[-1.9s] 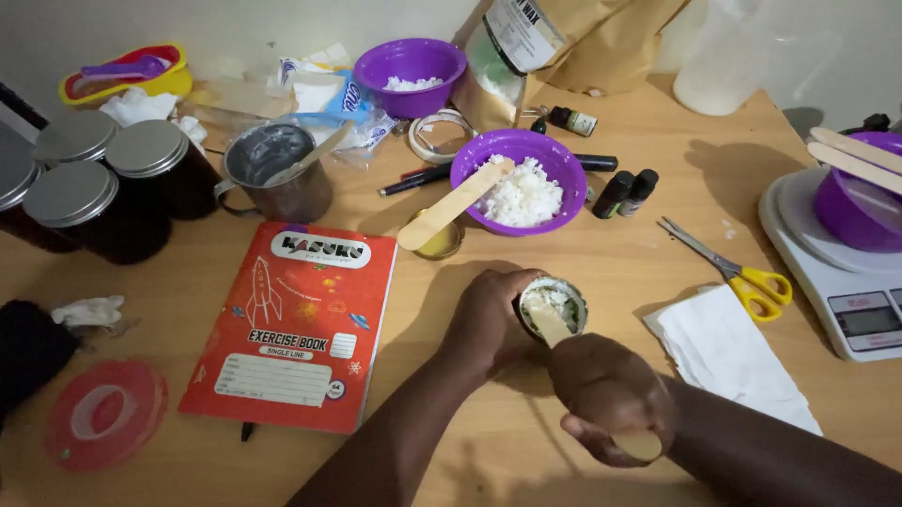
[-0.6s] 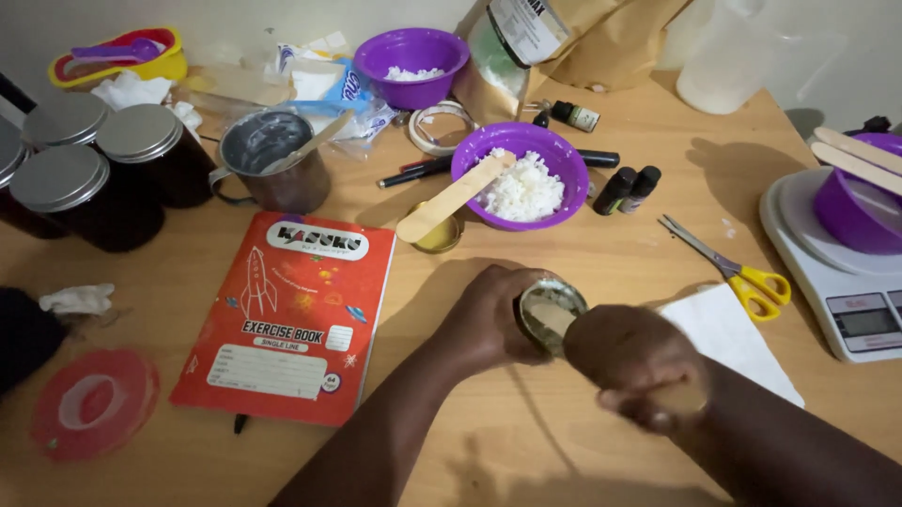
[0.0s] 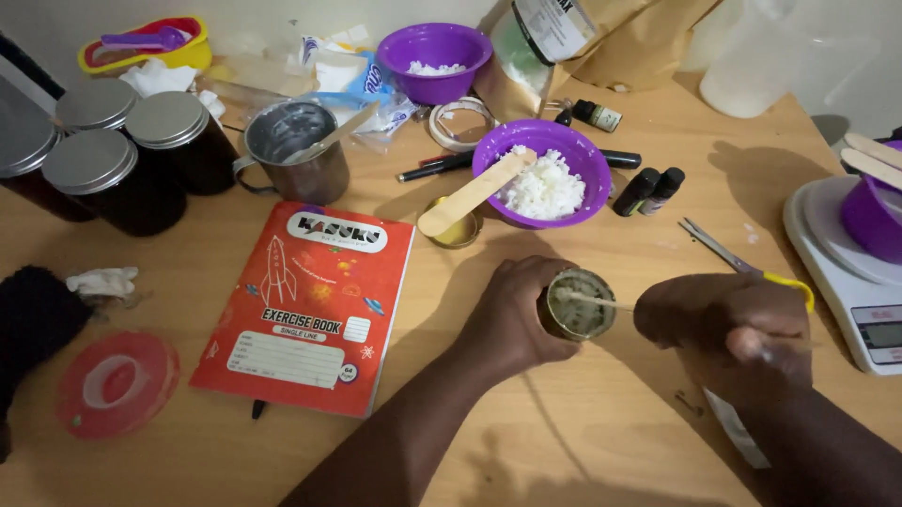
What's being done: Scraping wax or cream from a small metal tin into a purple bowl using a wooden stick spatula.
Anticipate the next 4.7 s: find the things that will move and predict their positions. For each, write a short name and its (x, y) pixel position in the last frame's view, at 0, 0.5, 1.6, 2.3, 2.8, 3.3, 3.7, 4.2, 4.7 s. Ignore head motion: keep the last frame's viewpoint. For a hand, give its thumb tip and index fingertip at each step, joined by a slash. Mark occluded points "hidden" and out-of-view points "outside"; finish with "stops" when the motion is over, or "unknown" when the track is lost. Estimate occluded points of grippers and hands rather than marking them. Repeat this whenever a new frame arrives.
small round metal tin: (576, 306) (569, 247) (563, 165) (566, 154) (570, 164) (570, 165) (563, 158) stops
wooden stick spatula: (674, 313) (719, 266) (676, 228) (634, 250) (693, 209) (687, 213) (687, 198) (695, 192) (680, 205)
left hand: (574, 343)/(579, 279) (545, 270)/(567, 191) (513, 167)/(588, 124) (523, 164)/(582, 133) (533, 165)/(595, 125) (536, 168)/(586, 146) (516, 167)/(579, 127) (515, 165)/(582, 129) (532, 159)/(593, 125)
right hand: (734, 342)/(733, 354) (786, 252)/(689, 232) (666, 222)/(645, 215) (617, 262)/(609, 233) (691, 195)/(667, 194) (677, 199)/(650, 197) (701, 188)/(670, 185) (719, 176)/(671, 179) (677, 203)/(651, 194)

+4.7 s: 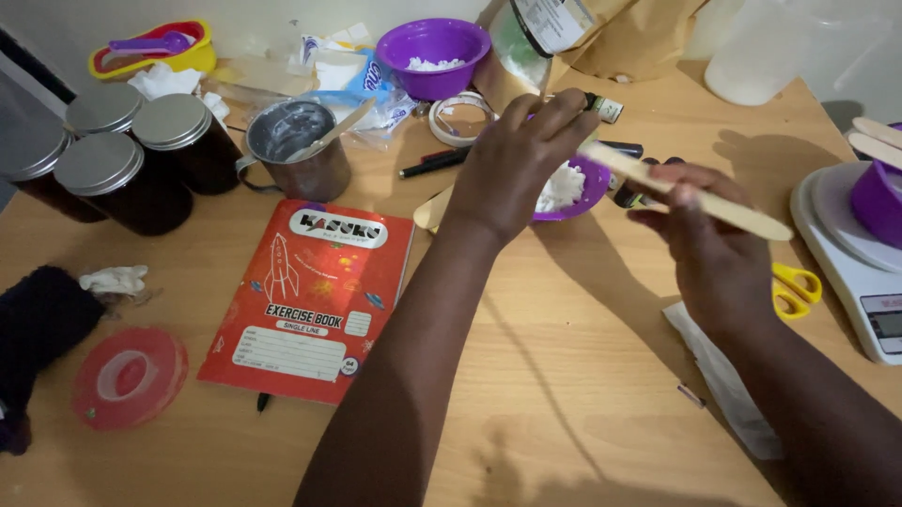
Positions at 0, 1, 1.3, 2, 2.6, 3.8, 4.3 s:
small round metal tin: (567, 146) (563, 142) (554, 137) (543, 133) (545, 138) (562, 144) (568, 145)
wooden stick spatula: (684, 193) (623, 230) (632, 220) (603, 239) (653, 196) (675, 186) (686, 185)
left hand: (534, 150)/(594, 114) (507, 156)/(573, 114) (494, 156)/(565, 109) (498, 167)/(551, 103) (498, 161)/(567, 101) (506, 153)/(572, 114) (518, 139)/(583, 114)
right hand: (680, 191)/(654, 182) (622, 240)/(595, 221) (628, 227)/(610, 209) (618, 266)/(582, 244) (650, 204)/(639, 197) (703, 168)/(659, 172) (710, 167)/(665, 180)

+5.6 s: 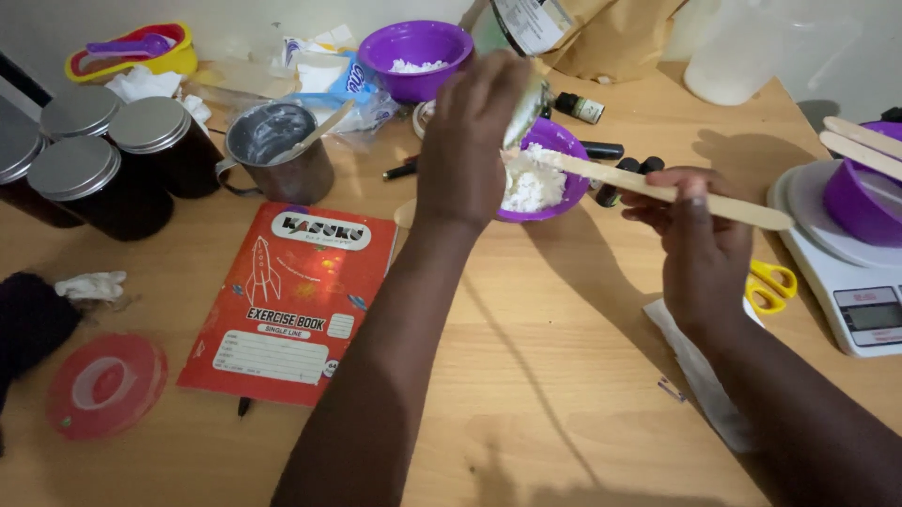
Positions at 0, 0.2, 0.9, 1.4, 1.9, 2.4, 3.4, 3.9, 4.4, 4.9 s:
small round metal tin: (519, 113) (506, 95) (543, 280) stops
wooden stick spatula: (662, 192) (634, 192) (608, 190) (611, 200) (598, 182) (587, 188) (587, 207) (638, 183) (617, 183) (611, 177)
wooden stick spatula: (409, 212) (409, 212) (409, 212) (448, 169) (487, 183) (477, 181) (450, 177) (465, 185) (469, 196) (485, 192)
left hand: (461, 140)/(525, 60) (516, 131)/(480, 52) (529, 242)/(489, 222) (397, 180)/(417, 169) (446, 188)/(466, 191) (431, 197)/(451, 182) (402, 194)/(419, 183) (418, 191)/(441, 185) (436, 195)/(438, 200) (488, 208)/(479, 204)
right hand: (695, 183)/(651, 185) (654, 194)/(629, 185) (643, 199)/(626, 187) (623, 212)/(618, 200) (612, 205)/(606, 181) (600, 212)/(590, 196) (596, 222)/(589, 207) (704, 192)/(655, 164) (692, 189)/(662, 169) (673, 192)/(666, 166)

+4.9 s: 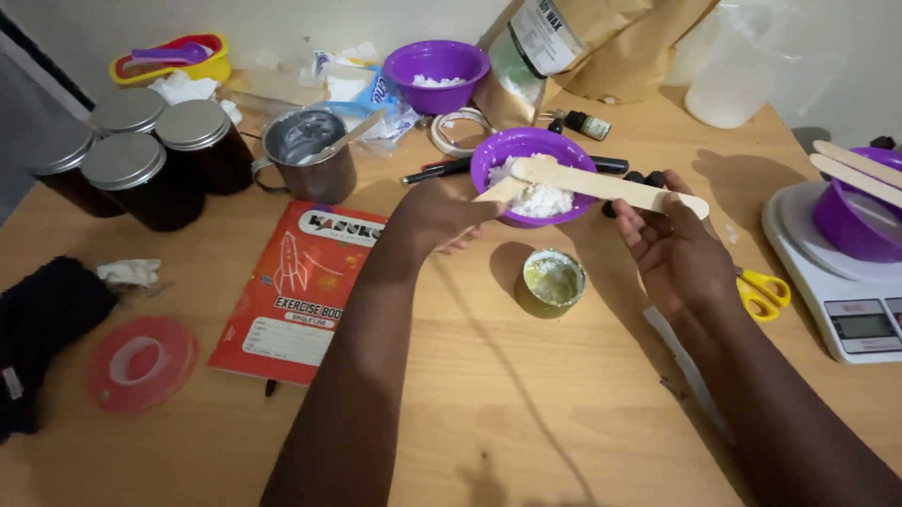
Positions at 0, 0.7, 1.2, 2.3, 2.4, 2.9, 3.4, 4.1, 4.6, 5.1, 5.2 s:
wooden stick spatula: (610, 187) (564, 187) (562, 166) (570, 174) (576, 189) (562, 163) (604, 178) (553, 197) (568, 166) (559, 165) (537, 184)
wooden stick spatula: (493, 197) (499, 190) (515, 186) (512, 178) (500, 179) (503, 180) (506, 176) (490, 175) (490, 179) (490, 172) (489, 168)
left hand: (496, 211)/(487, 209) (496, 198)/(483, 193) (514, 204)/(495, 202) (509, 195)/(502, 197) (501, 185)/(492, 182) (507, 196)/(490, 188) (506, 190)/(497, 180) (488, 203)/(468, 204) (492, 194)/(471, 201) (485, 194)/(467, 198) (483, 194)/(464, 196)
right hand: (667, 202)/(661, 179) (595, 221)/(579, 180) (587, 194)/(572, 164) (586, 203)/(577, 184) (598, 219)/(585, 191) (586, 164)/(573, 204) (623, 179)/(620, 222) (604, 240)/(566, 192) (615, 201)/(579, 157) (601, 204)/(562, 156) (588, 226)/(548, 175)

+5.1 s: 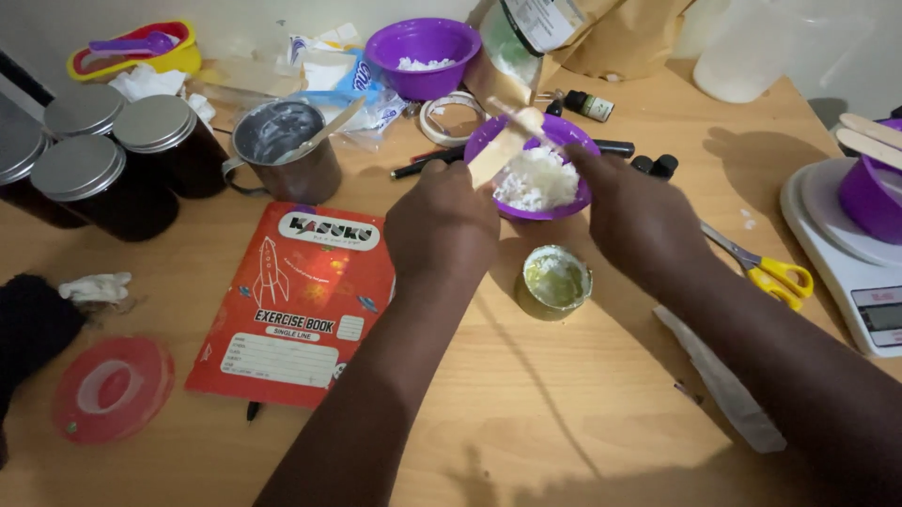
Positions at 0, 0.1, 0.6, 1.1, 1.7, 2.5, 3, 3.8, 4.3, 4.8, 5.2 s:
wooden stick spatula: (564, 152) (540, 174) (547, 181) (564, 150) (546, 178) (553, 172) (593, 152) (584, 173) (550, 143) (581, 158) (570, 175)
wooden stick spatula: (488, 163) (486, 159) (500, 150) (488, 169) (487, 161) (488, 172) (498, 154) (473, 170) (495, 164) (478, 150) (468, 130)
left hand: (483, 187)/(463, 192) (480, 188)/(460, 190) (491, 188)/(467, 189) (490, 193)/(459, 186) (482, 195)/(456, 189) (471, 185)/(483, 218) (471, 179)/(483, 220) (466, 182)/(461, 219) (475, 186)/(478, 214) (463, 171)/(470, 206) (446, 155)/(452, 202)
right hand: (612, 194)/(567, 142) (597, 220)/(551, 164) (601, 222)/(560, 168) (613, 190)/(574, 140) (596, 220)/(554, 171) (599, 215)/(559, 162) (621, 182)/(596, 154) (619, 199)/(627, 211) (582, 184)/(554, 140) (623, 196)/(595, 156) (618, 215)/(571, 158)

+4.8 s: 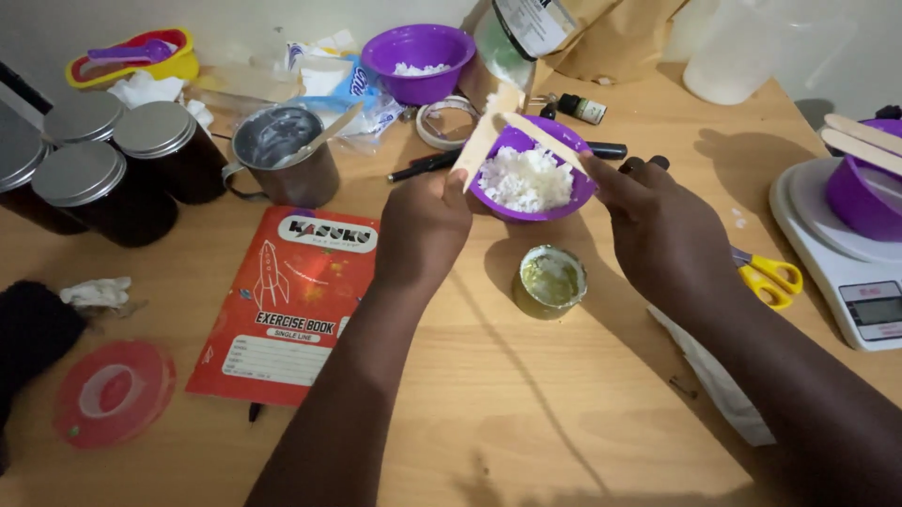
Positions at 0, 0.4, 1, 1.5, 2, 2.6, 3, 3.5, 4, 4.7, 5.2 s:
wooden stick spatula: (574, 159) (563, 175) (570, 162) (580, 147) (612, 178) (618, 170) (672, 170) (690, 259) (662, 285) (621, 326) (607, 318)
wooden stick spatula: (474, 152) (463, 133) (475, 165) (497, 184) (466, 164) (461, 177) stops
left hand: (459, 173)/(467, 207) (442, 157)/(449, 203) (475, 188)/(445, 191) (487, 206)/(465, 198) (462, 183)/(438, 190) (423, 142)/(402, 160) (396, 121)/(363, 99) (575, 324)/(558, 238) (571, 317)/(563, 252) (567, 305)/(552, 270) (569, 307)/(558, 272)
right hand: (615, 196)/(588, 157) (610, 214)/(564, 159) (602, 188)/(583, 159) (607, 168)/(591, 183) (635, 196)/(623, 225) (632, 215)/(634, 174) (691, 259)/(674, 184) (776, 260)/(703, 246) (720, 299)/(653, 279) (630, 377)/(613, 337) (612, 350)/(599, 333)

